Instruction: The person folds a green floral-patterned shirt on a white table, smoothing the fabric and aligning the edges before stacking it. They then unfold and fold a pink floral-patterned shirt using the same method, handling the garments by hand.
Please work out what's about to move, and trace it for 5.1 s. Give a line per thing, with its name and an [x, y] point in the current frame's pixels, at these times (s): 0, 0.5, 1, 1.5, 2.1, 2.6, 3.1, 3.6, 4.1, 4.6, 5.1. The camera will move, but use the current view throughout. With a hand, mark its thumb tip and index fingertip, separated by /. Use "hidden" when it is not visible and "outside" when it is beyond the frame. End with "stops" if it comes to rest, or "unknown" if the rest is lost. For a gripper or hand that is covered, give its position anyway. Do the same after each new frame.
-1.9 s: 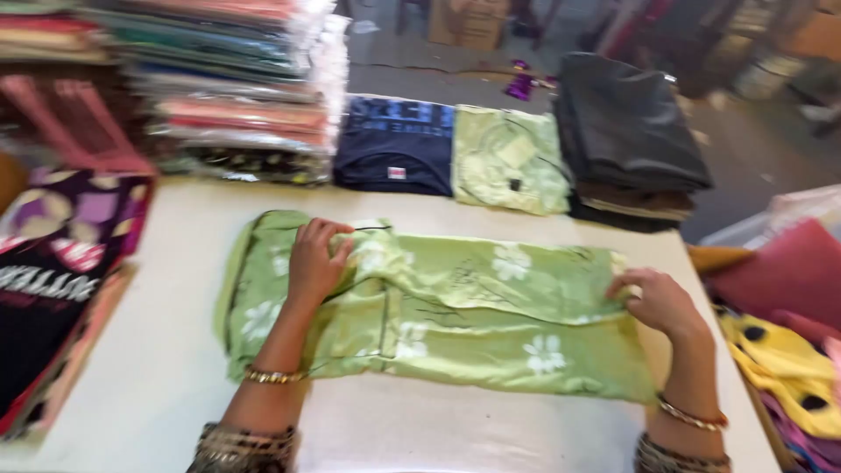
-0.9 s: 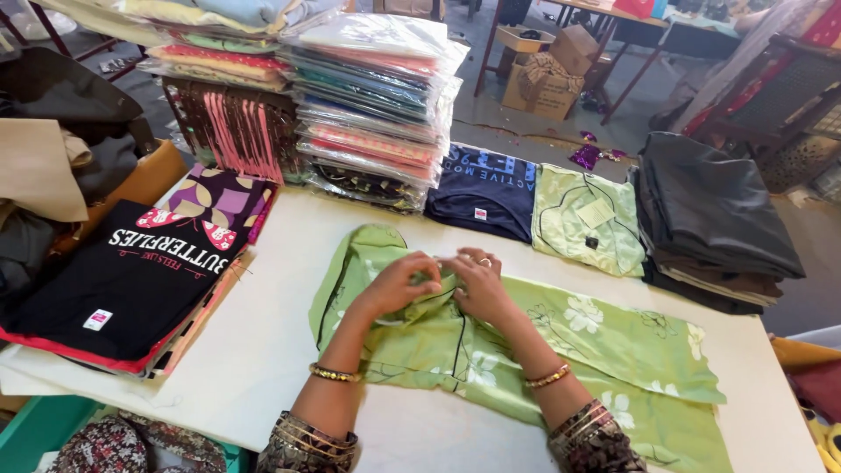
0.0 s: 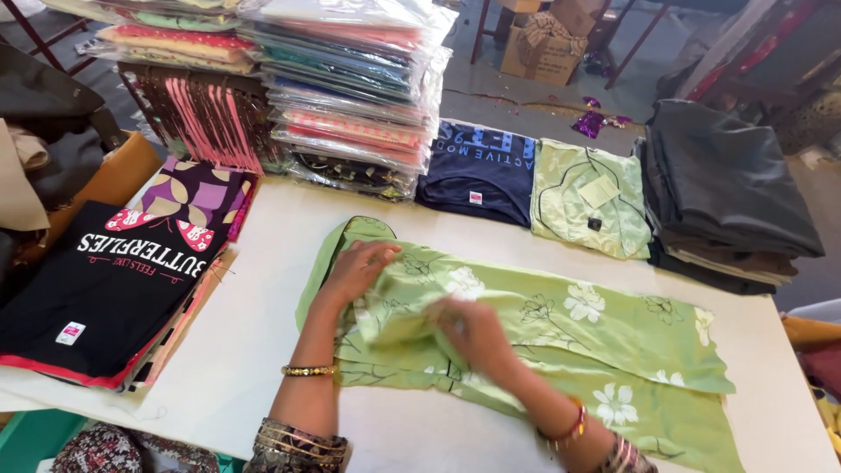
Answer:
green floral shirt: [510, 342] [509, 344] [507, 345] [506, 346] [510, 345] [508, 344] [501, 341] [498, 343] [491, 349] [480, 341] [492, 342]
left hand: [394, 255]/[397, 250] [396, 280]/[398, 245] [383, 258]/[386, 240] [399, 264]/[403, 250] [390, 261]/[389, 243] [453, 290]/[455, 266] [456, 314]/[472, 279] [479, 362]/[505, 343] [501, 370]/[516, 323] [547, 367]/[568, 348] [588, 371]/[607, 359]
right hand: [438, 322]/[430, 309] [478, 297]/[473, 292] [494, 304]/[488, 292] [492, 289]/[494, 276] [492, 296]/[495, 266] [461, 310]/[469, 274] [508, 292]/[512, 260] [527, 366]/[524, 314] [589, 348]/[599, 307] [697, 381]/[686, 357] [727, 367]/[723, 360]

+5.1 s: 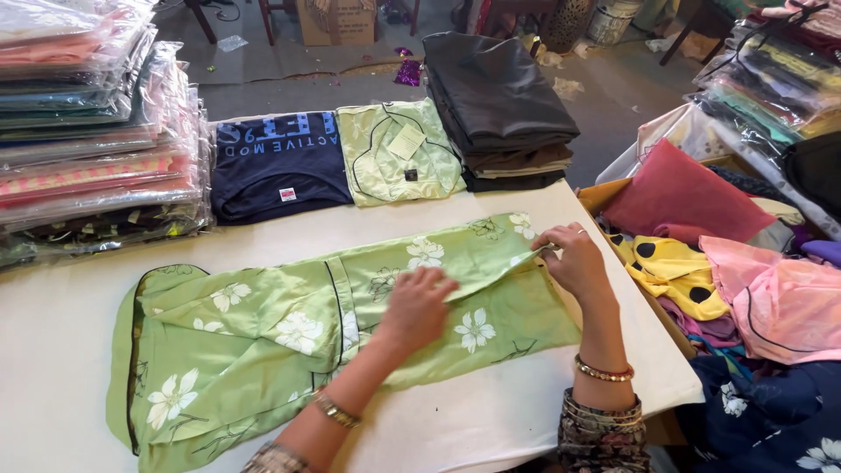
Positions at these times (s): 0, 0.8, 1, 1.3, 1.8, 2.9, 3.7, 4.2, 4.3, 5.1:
green floral shirt: [348, 322] [341, 330] [341, 328] [337, 328] [338, 329] [342, 330] [336, 331] [308, 339] stops
left hand: [441, 307]/[452, 289] [507, 251]/[509, 219] [513, 251]/[516, 220] [511, 246]/[514, 219] [513, 247]/[517, 217] [382, 324]/[399, 304] [458, 283]/[471, 268] [425, 282]/[444, 271] [427, 282]/[438, 270] [424, 251]/[422, 245]
right hand: [541, 253]/[536, 248] [526, 275]/[528, 265] [526, 266]/[527, 256] [510, 250]/[505, 234] [526, 245]/[522, 225] [507, 279]/[525, 231] [508, 275]/[513, 235] [494, 252]/[493, 224] [499, 258]/[503, 225] [478, 263]/[496, 219]

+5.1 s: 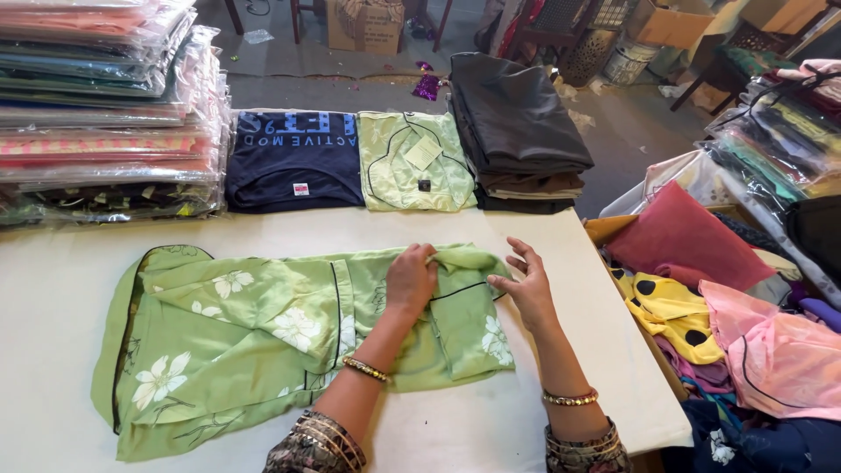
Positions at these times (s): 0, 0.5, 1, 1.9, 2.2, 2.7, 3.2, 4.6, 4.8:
left hand: [435, 262]/[434, 256] [426, 277]/[436, 253] [413, 258]/[421, 238] [451, 305]/[430, 257] [440, 300]/[436, 258] [455, 308]/[456, 271] [458, 325]/[458, 283] [459, 379]/[477, 322] [441, 342]/[450, 320]
right hand: [488, 281]/[509, 240] [490, 303]/[481, 283] [458, 329]/[452, 310] [482, 292]/[479, 283] [483, 289]/[483, 275] [462, 321]/[458, 274] [480, 328]/[483, 283] [500, 336]/[503, 310] [480, 295]/[482, 276]

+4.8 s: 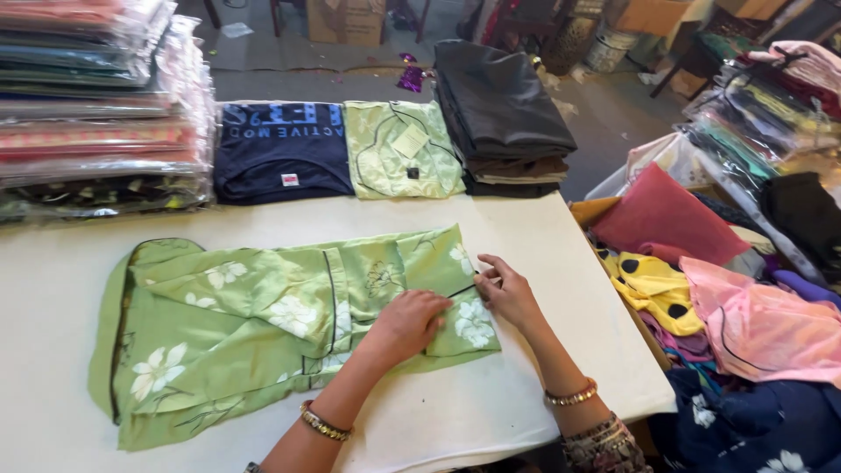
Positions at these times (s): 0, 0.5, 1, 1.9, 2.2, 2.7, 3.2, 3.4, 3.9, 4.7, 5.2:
green floral shirt: [302, 319] [296, 316] [286, 316] [259, 321] [226, 331] [209, 336] [210, 327] [199, 313] [338, 202] [343, 294] [341, 290]
left hand: [440, 324]/[448, 303] [428, 295]/[425, 264] [435, 337]/[423, 293] [305, 344]/[312, 327] [205, 379]/[204, 353] [131, 412]/[109, 387] [141, 383]/[122, 373] [121, 351]/[112, 340] [233, 222]/[235, 208] [378, 330]/[389, 325] [354, 300]/[362, 294]
right hand: [476, 278]/[478, 259] [454, 276]/[459, 257] [423, 264]/[411, 258] [313, 238]/[315, 231] [207, 248]/[199, 244] [140, 280]/[130, 270] [159, 239]/[147, 234] [274, 203]/[261, 188] [443, 181]/[431, 174] [417, 308]/[417, 293] [417, 315]/[401, 279]

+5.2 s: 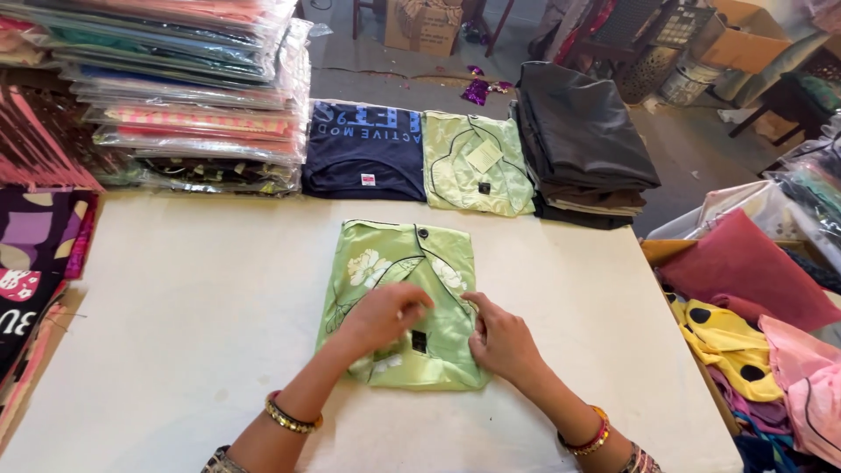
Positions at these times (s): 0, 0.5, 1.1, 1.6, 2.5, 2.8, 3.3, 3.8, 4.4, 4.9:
left hand: [420, 312]/[428, 306] [437, 318]/[443, 310] [398, 290]/[400, 283] [351, 233]/[349, 221] [351, 228]/[353, 213] [353, 230]/[356, 216] [382, 245]/[383, 223] [468, 321]/[466, 291] [457, 320]/[466, 297] [443, 307]/[459, 291]
right hand: [478, 335]/[465, 297] [463, 329]/[443, 302] [466, 329]/[456, 302] [480, 263]/[476, 258] [456, 247]/[462, 228] [460, 245]/[464, 227] [463, 284]/[467, 272] [476, 333]/[468, 302] [470, 343]/[470, 311] [479, 342]/[469, 325]

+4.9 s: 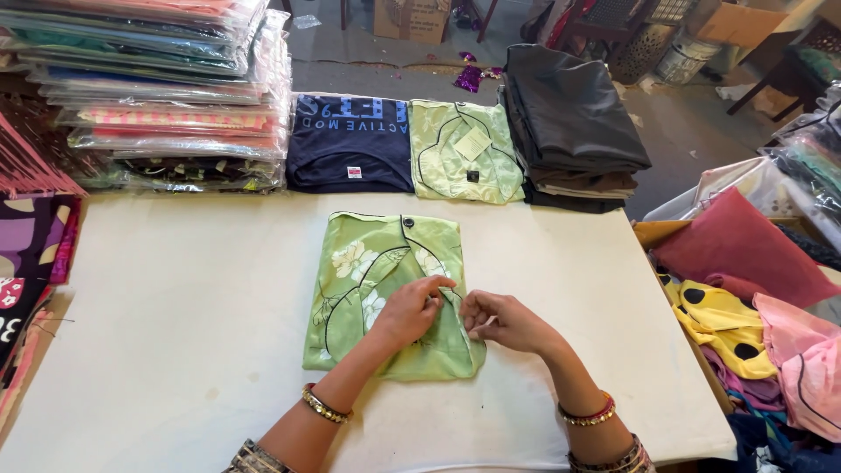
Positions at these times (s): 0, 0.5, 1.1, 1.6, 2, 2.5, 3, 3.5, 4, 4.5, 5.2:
left hand: [436, 300]/[452, 284] [353, 246]/[362, 241] [340, 222]/[338, 199] [342, 223]/[325, 197] [339, 239]/[315, 203] [344, 294]/[335, 246] [343, 301]/[337, 255] [338, 286]/[342, 234] [375, 296]/[378, 266] [419, 343]/[422, 299] [423, 343]/[428, 304]
right hand: [474, 334]/[463, 317] [465, 302]/[455, 292] [461, 232]/[456, 218] [453, 235]/[468, 200] [452, 264]/[462, 222] [457, 309]/[448, 265] [459, 316]/[444, 285] [451, 310]/[442, 274] [468, 321]/[447, 290] [468, 318]/[453, 287] [470, 314]/[465, 309]

